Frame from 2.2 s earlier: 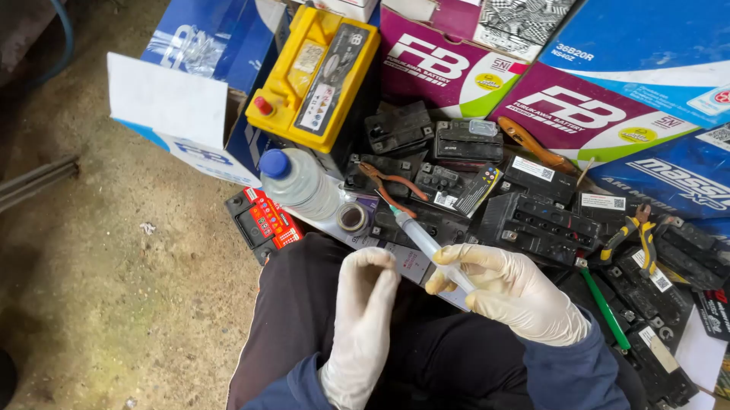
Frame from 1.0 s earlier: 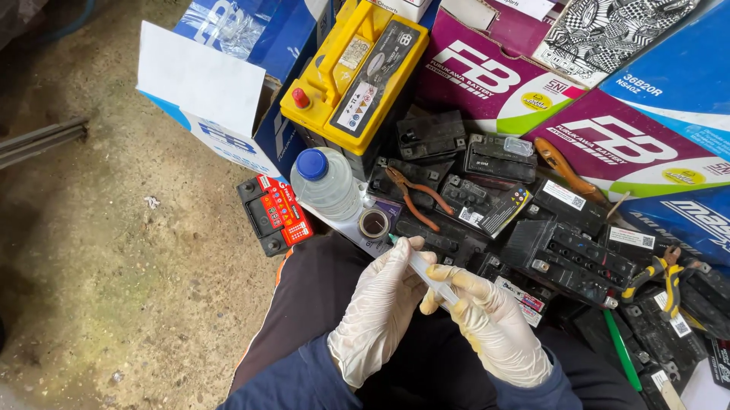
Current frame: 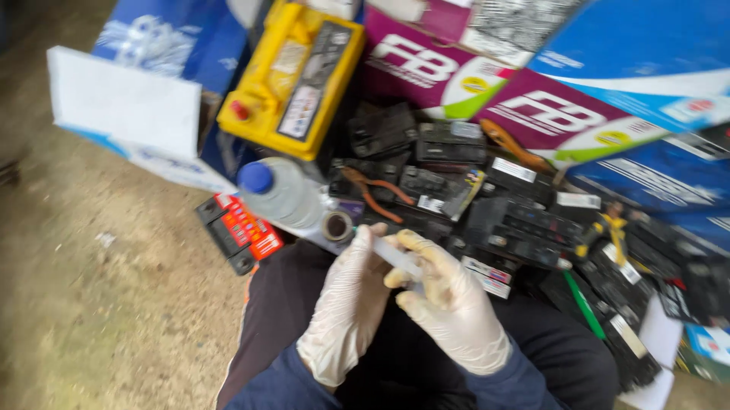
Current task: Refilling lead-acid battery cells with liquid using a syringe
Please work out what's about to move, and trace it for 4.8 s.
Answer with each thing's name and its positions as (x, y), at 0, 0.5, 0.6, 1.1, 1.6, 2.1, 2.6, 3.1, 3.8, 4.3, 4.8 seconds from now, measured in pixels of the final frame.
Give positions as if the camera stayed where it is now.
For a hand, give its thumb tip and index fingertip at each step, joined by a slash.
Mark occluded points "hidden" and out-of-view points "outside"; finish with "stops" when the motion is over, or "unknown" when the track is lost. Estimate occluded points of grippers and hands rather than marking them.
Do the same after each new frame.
clear plastic syringe with green needle hub: (396, 257) (696, 204) outside (644, 172) (621, 169) (607, 171) (597, 171) (589, 180) (587, 169) (594, 176) (591, 177)
left hand: (361, 231)/(386, 231) (572, 272)/(592, 283) (586, 220)/(593, 255) (629, 203)/(637, 187) (610, 197)/(619, 186) (599, 195)/(607, 197) (590, 193)/(597, 192) (583, 206)/(583, 199) (580, 200)/(586, 178) (590, 144)/(604, 158) (603, 153)/(619, 153)
right hand: (398, 297)/(402, 238) outside outside (681, 155)/(663, 132) (641, 158)/(631, 135) (630, 158)/(622, 137) (612, 157)/(602, 144) (600, 166)/(598, 168) (610, 149)/(593, 143) (625, 148)/(598, 138) (605, 161)/(598, 139)

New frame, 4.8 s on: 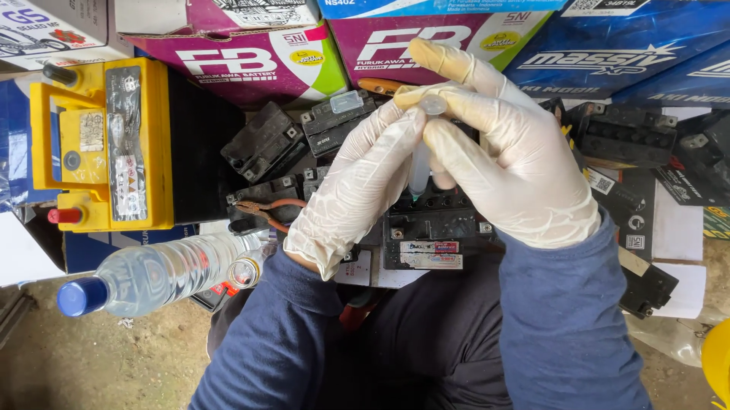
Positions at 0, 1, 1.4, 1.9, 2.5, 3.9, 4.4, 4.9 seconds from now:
clear plastic syringe with green needle hub: (423, 150) (421, 142) (419, 154) (427, 149) (437, 141) (435, 151) (445, 163) (447, 173)
left hand: (421, 116)/(451, 101) (417, 115)/(421, 172) (416, 122)/(421, 167) (422, 119)/(433, 157) (425, 136)/(466, 126) (431, 145)/(457, 117) (453, 168)/(460, 173) (449, 184)/(461, 183)
right hand: (428, 125)/(406, 100) (432, 90)/(414, 87) (423, 120)/(400, 106) (428, 108)/(413, 105) (441, 91)/(429, 99) (441, 101)/(418, 102) (459, 148)/(423, 127) (460, 167)/(425, 159)

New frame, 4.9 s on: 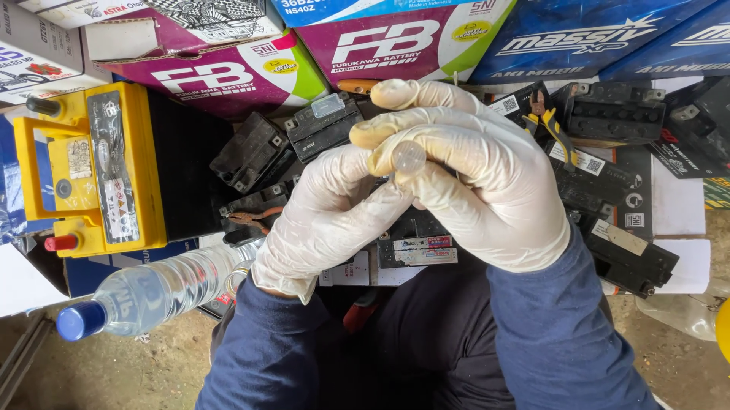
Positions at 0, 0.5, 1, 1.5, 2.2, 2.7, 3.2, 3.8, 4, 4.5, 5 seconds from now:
clear plastic syringe with green needle hub: (406, 173) (383, 186) (382, 174) (348, 206) (278, 354) (241, 360) (257, 332) (257, 329) (261, 336) (256, 327) (261, 317)
left hand: (413, 183)/(425, 181) (392, 193)/(404, 168) (389, 182)/(405, 150) (351, 229)/(391, 206) (314, 371)/(319, 343) (249, 375)/(202, 360) (247, 343)/(219, 304) (269, 329)/(232, 300) (285, 328)/(240, 306) (272, 333)/(234, 303) (275, 319)/(249, 295)
right hand: (409, 169)/(381, 162) (386, 180)/(359, 165) (383, 167)/(368, 154) (366, 212)/(348, 161) outside/(260, 286) (275, 392)/(247, 353) (289, 359)/(261, 333) (280, 359)/(250, 336) (281, 374)/(259, 343) (276, 347)/(260, 325) (275, 333)/(258, 318)

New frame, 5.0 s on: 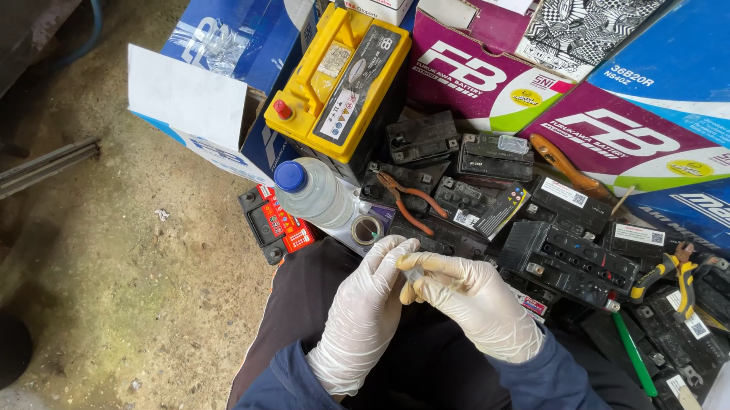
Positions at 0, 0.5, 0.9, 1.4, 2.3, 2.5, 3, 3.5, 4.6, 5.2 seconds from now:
clear plastic syringe with green needle hub: (405, 265) (404, 265) (470, 273) outside (666, 205) (666, 210) (706, 226) (682, 217) (693, 216) (692, 214)
left hand: (407, 274)/(412, 242) (406, 275)/(408, 242) (458, 262)/(469, 232) (701, 256)/outside (647, 237)/(652, 210) (647, 240)/(661, 211) (681, 257)/(697, 223) (664, 246)/(680, 219) outside/(691, 238) outside/(674, 236)
right hand: (417, 285)/(398, 264) (409, 279)/(390, 263) (466, 298)/(483, 244) outside (693, 195)/(676, 175) (690, 200)/(683, 195) outside/(729, 205) (704, 208)/(695, 195) (719, 190)/(684, 180) outside/(701, 168)

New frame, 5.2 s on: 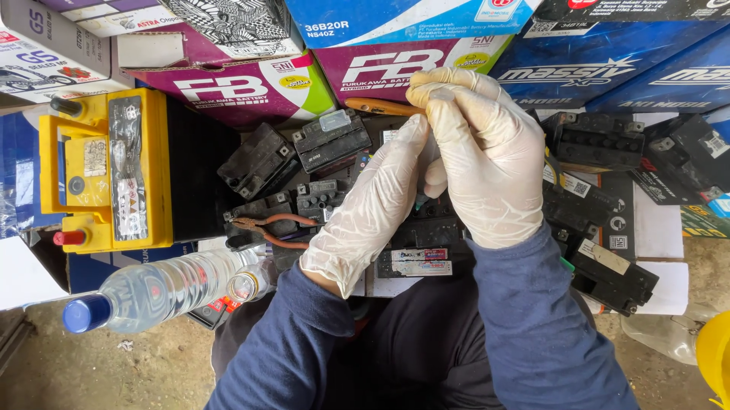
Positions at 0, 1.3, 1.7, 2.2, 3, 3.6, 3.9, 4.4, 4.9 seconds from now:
clear plastic syringe with green needle hub: (428, 150) (426, 151) (431, 146) (430, 144) (434, 142) (436, 141) (438, 143) (445, 138) (446, 138)
left hand: (426, 116)/(429, 178) (421, 119)/(456, 117) (425, 122)/(439, 167) (417, 128)/(453, 112) (422, 124)/(457, 119) (429, 116)/(442, 175) (428, 129)/(456, 121) (433, 131)/(463, 126) (434, 133)/(465, 131)
right hand: (440, 98)/(417, 98) (429, 104)/(409, 96) (446, 82)/(420, 84) (442, 78)/(419, 79) (447, 76)/(421, 78) (449, 81)/(422, 87) (454, 82)/(430, 86) (470, 65)/(435, 72) (466, 65)/(437, 73)

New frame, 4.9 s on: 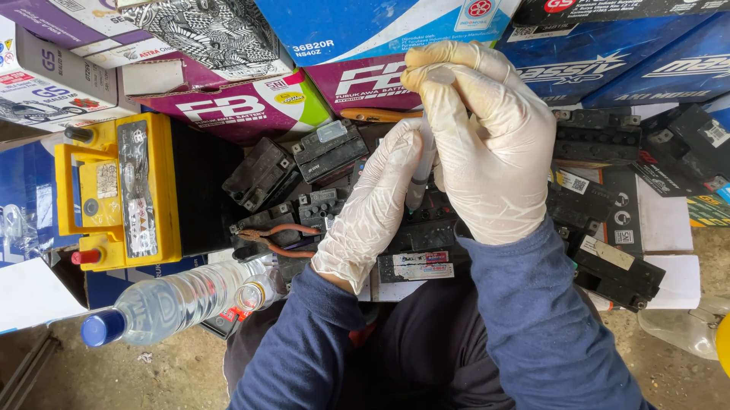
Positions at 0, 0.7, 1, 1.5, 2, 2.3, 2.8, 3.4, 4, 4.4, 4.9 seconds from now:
left hand: (415, 139)/(448, 135) (422, 141)/(449, 149) (414, 140)/(443, 162) (412, 150)/(443, 173) (411, 148)/(436, 180) (414, 149)/(433, 185) (412, 153)/(440, 154) (409, 157)/(434, 162) (418, 163)/(431, 138) stops
right hand: (435, 76)/(411, 83) (449, 53)/(422, 61) (431, 63)/(408, 69) (427, 88)/(399, 89) (420, 98)/(402, 87) (418, 104)/(403, 90) (425, 98)/(409, 94) (423, 92)/(390, 99) (450, 74)/(415, 72) (456, 65)/(421, 65) (448, 72)/(417, 67)

